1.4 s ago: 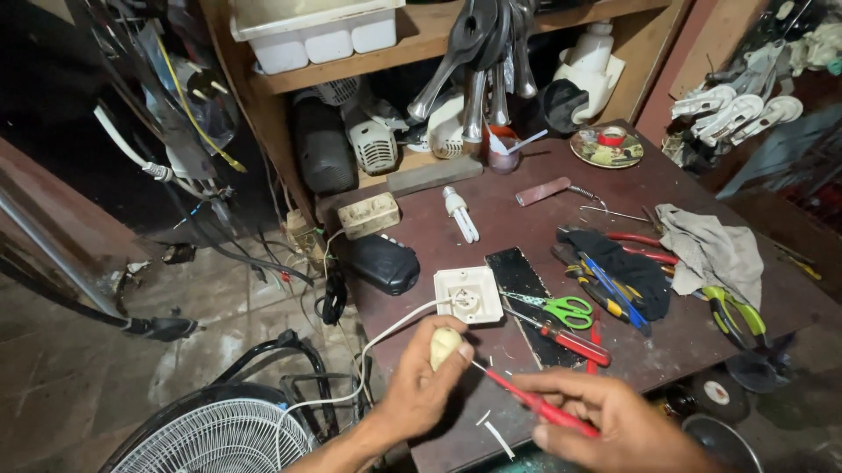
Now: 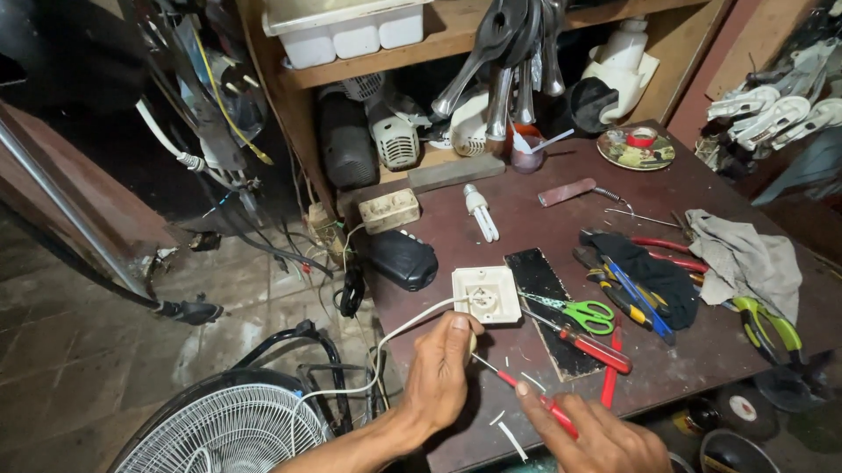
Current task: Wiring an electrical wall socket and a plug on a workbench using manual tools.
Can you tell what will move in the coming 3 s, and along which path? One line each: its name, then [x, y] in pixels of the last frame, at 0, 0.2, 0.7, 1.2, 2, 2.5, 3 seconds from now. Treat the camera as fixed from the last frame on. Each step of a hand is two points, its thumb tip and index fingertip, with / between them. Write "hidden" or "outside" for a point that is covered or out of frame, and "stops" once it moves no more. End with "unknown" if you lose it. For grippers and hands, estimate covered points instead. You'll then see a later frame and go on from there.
cream two-pin plug: [470, 344] [469, 346] [467, 342] [470, 342] [498, 378] [501, 382] [501, 372]
slim red screwdriver: [537, 401] [532, 397] [533, 397] [543, 378] [586, 411] [573, 413] [552, 416]
left hand: [458, 323]/[484, 339] [457, 321]/[480, 343] [456, 325]/[479, 336] [455, 306]/[491, 333] [491, 334]/[527, 369] [488, 334]/[521, 372] [486, 339]/[511, 361]
right hand: [561, 412]/[520, 378] [548, 410]/[519, 381] [544, 406]/[516, 388] [579, 408]/[557, 378] [723, 455]/[699, 427] unknown

